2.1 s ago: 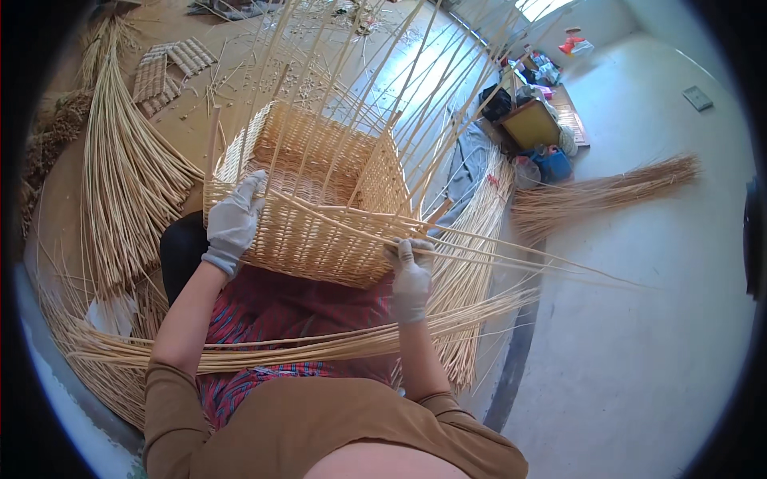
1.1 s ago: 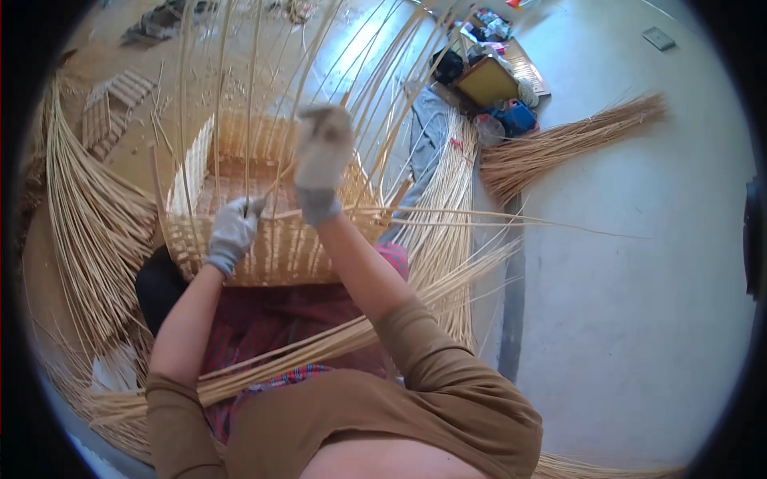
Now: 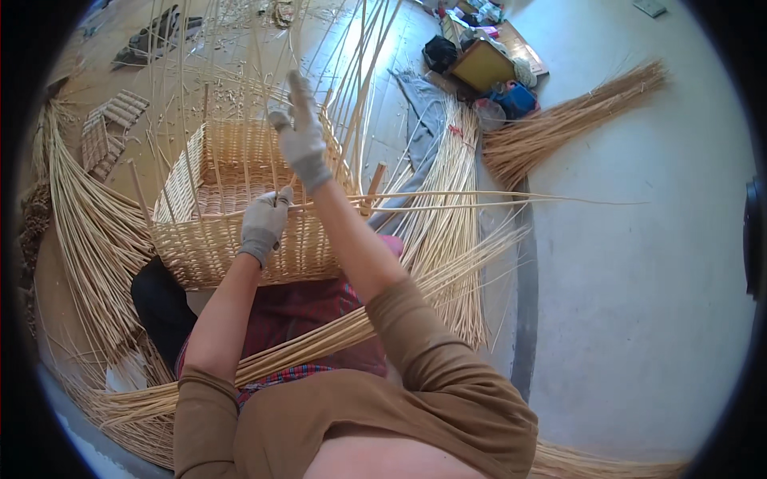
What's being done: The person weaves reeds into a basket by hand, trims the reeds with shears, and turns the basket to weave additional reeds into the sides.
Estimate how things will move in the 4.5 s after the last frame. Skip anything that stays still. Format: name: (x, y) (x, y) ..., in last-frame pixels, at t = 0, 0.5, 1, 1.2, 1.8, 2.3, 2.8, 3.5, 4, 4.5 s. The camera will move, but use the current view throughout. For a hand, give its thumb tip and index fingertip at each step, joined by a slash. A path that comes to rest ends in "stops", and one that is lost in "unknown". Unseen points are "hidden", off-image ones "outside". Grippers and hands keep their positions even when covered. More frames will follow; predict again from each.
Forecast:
long thin reed: (295, 72) (414, 200) (360, 103) (392, 174) (405, 172) hidden hidden hidden hidden hidden
long thin reed: hidden hidden hidden hidden (324, 303) (298, 258) (345, 250) (288, 128) (333, 170) (353, 196)
left hand: (284, 185)/(280, 207) (300, 181)/(276, 183) (339, 191)/(331, 203) (337, 188)/(330, 200) (215, 317)/(217, 306) (201, 274)/(200, 268) (175, 236)/(169, 213) (218, 214)/(212, 221) (224, 215)/(214, 227) (202, 197)/(202, 192)
right hand: (288, 119)/(299, 85) (375, 206)/(362, 201) (380, 139)/(388, 129) (387, 164)/(401, 149) (297, 329)/(292, 329) (283, 254)/(274, 243) (307, 236)/(313, 236) (258, 155)/(258, 139) (290, 186)/(276, 187) (323, 203)/(330, 201)

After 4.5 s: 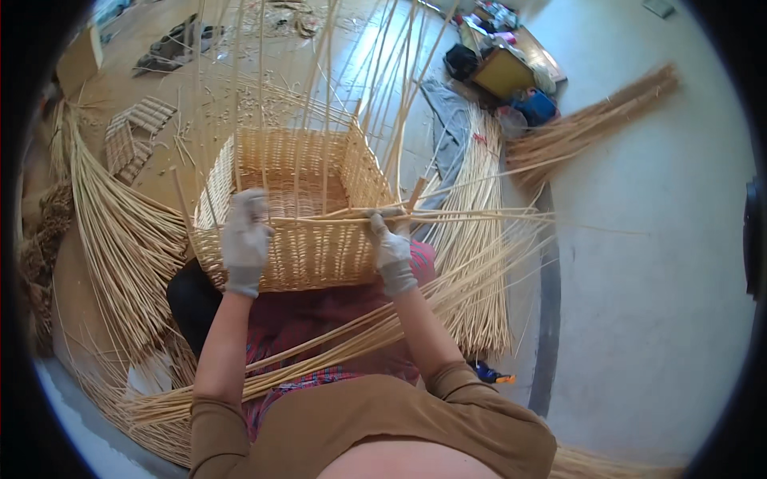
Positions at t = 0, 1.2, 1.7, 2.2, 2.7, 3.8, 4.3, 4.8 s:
rectangular wicker basket: (294, 210) (294, 210) (311, 212) (288, 216) (288, 216) (282, 207) (292, 205) (293, 205)
long thin reed: (401, 206) (443, 190) (470, 195) hidden hidden hidden hidden hidden
long thin reed: hidden hidden hidden (322, 338) (293, 286) (362, 248) (380, 218) (250, 95)
left hand: (255, 200)/(254, 194) (350, 208)/(349, 209) (373, 186)/(355, 177) (293, 283)/(289, 274) (258, 294)/(254, 291) (203, 236)/(197, 212) (233, 206)/(232, 213) (243, 208)/(241, 217)
right hand: (373, 212)/(379, 210) (406, 195)/(414, 189) (441, 203)/(437, 200) (305, 338)/(306, 334) (332, 287)/(330, 266) (330, 237)/(340, 242) (335, 219)/(342, 219) (228, 106)/(226, 78)

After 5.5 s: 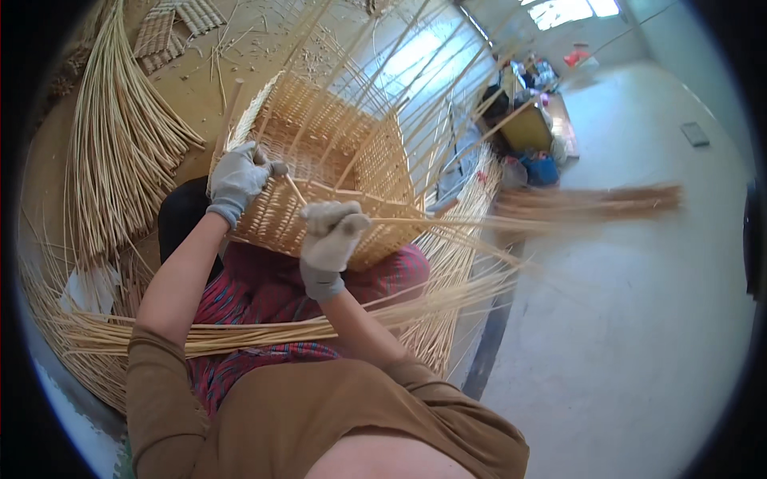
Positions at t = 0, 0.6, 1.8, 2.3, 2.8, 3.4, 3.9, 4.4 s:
rectangular wicker basket: (318, 174) (330, 177) (337, 186) (347, 185) (361, 193) (384, 204) (339, 191) (318, 185)
long thin reed: (413, 222) (403, 82) (449, 105) (500, 247) (483, 135) (491, 225) (498, 233) (504, 234)
left hand: (280, 161)/(263, 164) (326, 172)/(314, 183) (367, 182)/(349, 192) (377, 170)/(362, 163) (412, 202)/(392, 207) (416, 224)/(429, 203) (406, 228)/(442, 205) (410, 209)/(404, 189)
right hand: (388, 209)/(350, 206) (370, 126)/(387, 94) (430, 141)/(443, 126) (446, 234)/(446, 226) (469, 156)/(482, 141) (490, 223)/(499, 215) (490, 231)/(496, 221) (447, 221)/(457, 205)

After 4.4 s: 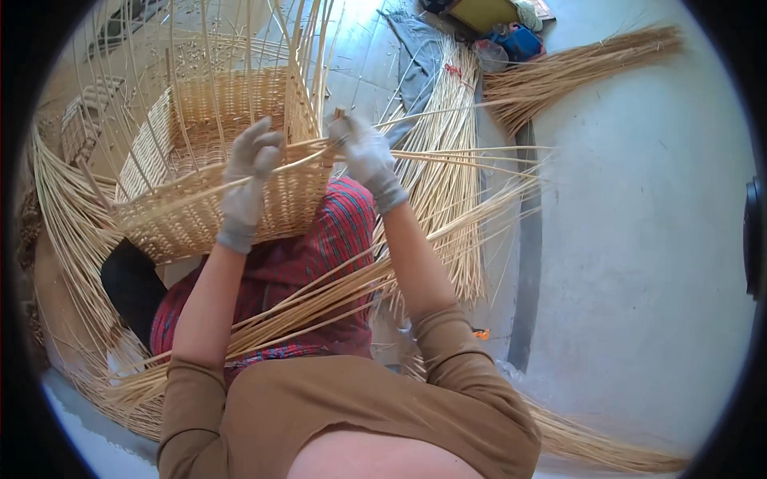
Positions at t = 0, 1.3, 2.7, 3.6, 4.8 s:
rectangular wicker basket: (225, 168) (225, 168) (209, 163) (222, 157) (223, 160)
long thin reed: hidden (222, 299) (182, 377) (183, 131) (262, 278)
left hand: (267, 146)/(263, 127) (164, 335)/(160, 318) (87, 178)/(112, 191) (139, 205)/(127, 193) (139, 186)/(123, 198)
right hand: (331, 133)/(347, 107) (328, 262)/(324, 258) (121, 326)/(125, 323) (157, 170)/(159, 143) (165, 244)/(149, 233)

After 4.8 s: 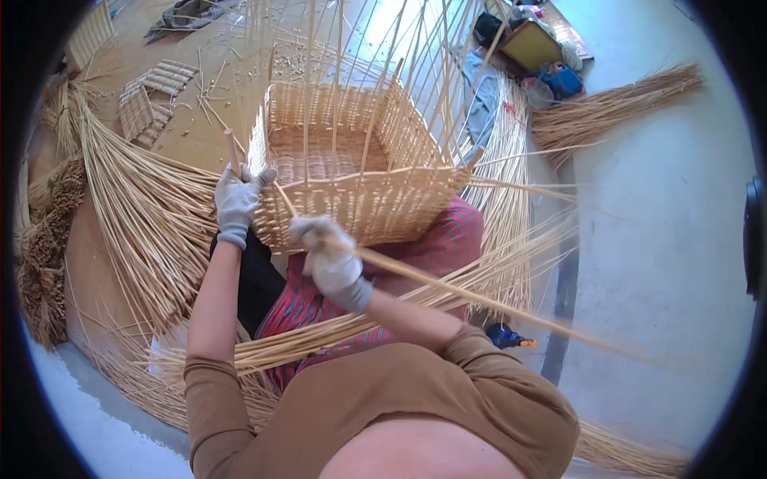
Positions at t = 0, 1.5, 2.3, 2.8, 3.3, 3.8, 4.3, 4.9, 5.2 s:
long thin reed: (413, 273) (474, 171) (497, 164) (529, 160) hidden hidden hidden hidden hidden
long thin reed: hidden hidden hidden hidden hidden hidden hidden (363, 296) (403, 253)
loose bunch of reeds: (366, 320) (366, 320) (366, 320) (366, 320) (340, 316) (326, 313) (313, 308) (343, 304) (371, 310)
left hand: (271, 172)/(249, 180) (328, 145)/(317, 145) (378, 159)/(367, 155) (420, 156)/(410, 170) (352, 259)/(347, 243) (189, 385)/(178, 381) (188, 388)/(188, 383) (204, 299)/(201, 290) (200, 301)/(207, 292)
right hand: (322, 232)/(313, 219) (434, 167)/(437, 164) (464, 175)/(469, 169) (492, 142)/(507, 126) (355, 323)/(349, 311) (343, 328)/(332, 315) (325, 363)/(309, 357) (346, 352)/(327, 333) (375, 254)/(376, 243)

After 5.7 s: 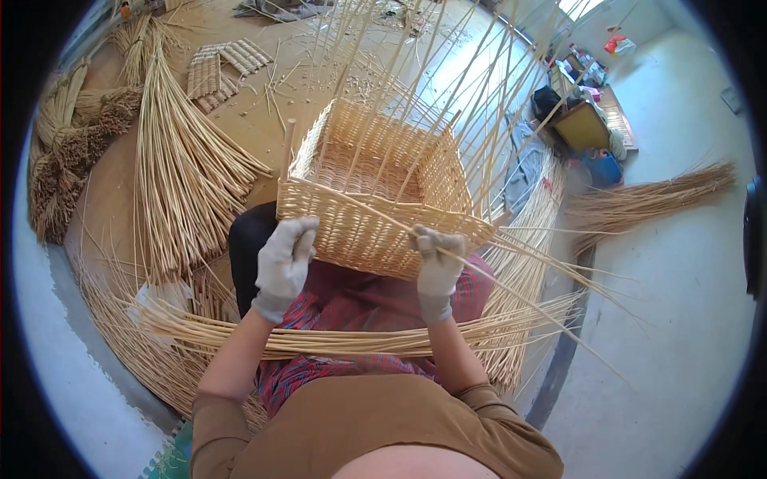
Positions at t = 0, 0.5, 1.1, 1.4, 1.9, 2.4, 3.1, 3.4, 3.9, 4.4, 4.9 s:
rectangular wicker basket: (378, 192) (385, 191) (383, 190) (390, 193) (377, 193) (380, 197) (378, 197) (385, 199) (397, 203) (415, 205) (412, 207)
long thin reed: (455, 256) (454, 206) (524, 191) (523, 178) (444, 102) (499, 224) (487, 145) (528, 244) (542, 184) (549, 230) (561, 234)
left hand: (309, 229)/(310, 221) (330, 179)/(321, 191) (336, 185)/(323, 192) (337, 175)/(323, 182) (378, 201)/(372, 201) (384, 193)/(376, 198) (418, 202)/(410, 208) (423, 201)/(415, 205) (465, 214)/(453, 217) (463, 234)/(495, 211) (452, 212)/(448, 202)
right hand: (421, 236)/(433, 237) (422, 198)/(427, 197) (418, 196)/(412, 186) (416, 203)/(412, 201) (420, 135)/(429, 91) (470, 212)/(469, 203) (469, 179)/(479, 168) (502, 227)/(503, 223) (529, 184)/(538, 172) (533, 225)/(533, 221) (496, 221)/(503, 206)

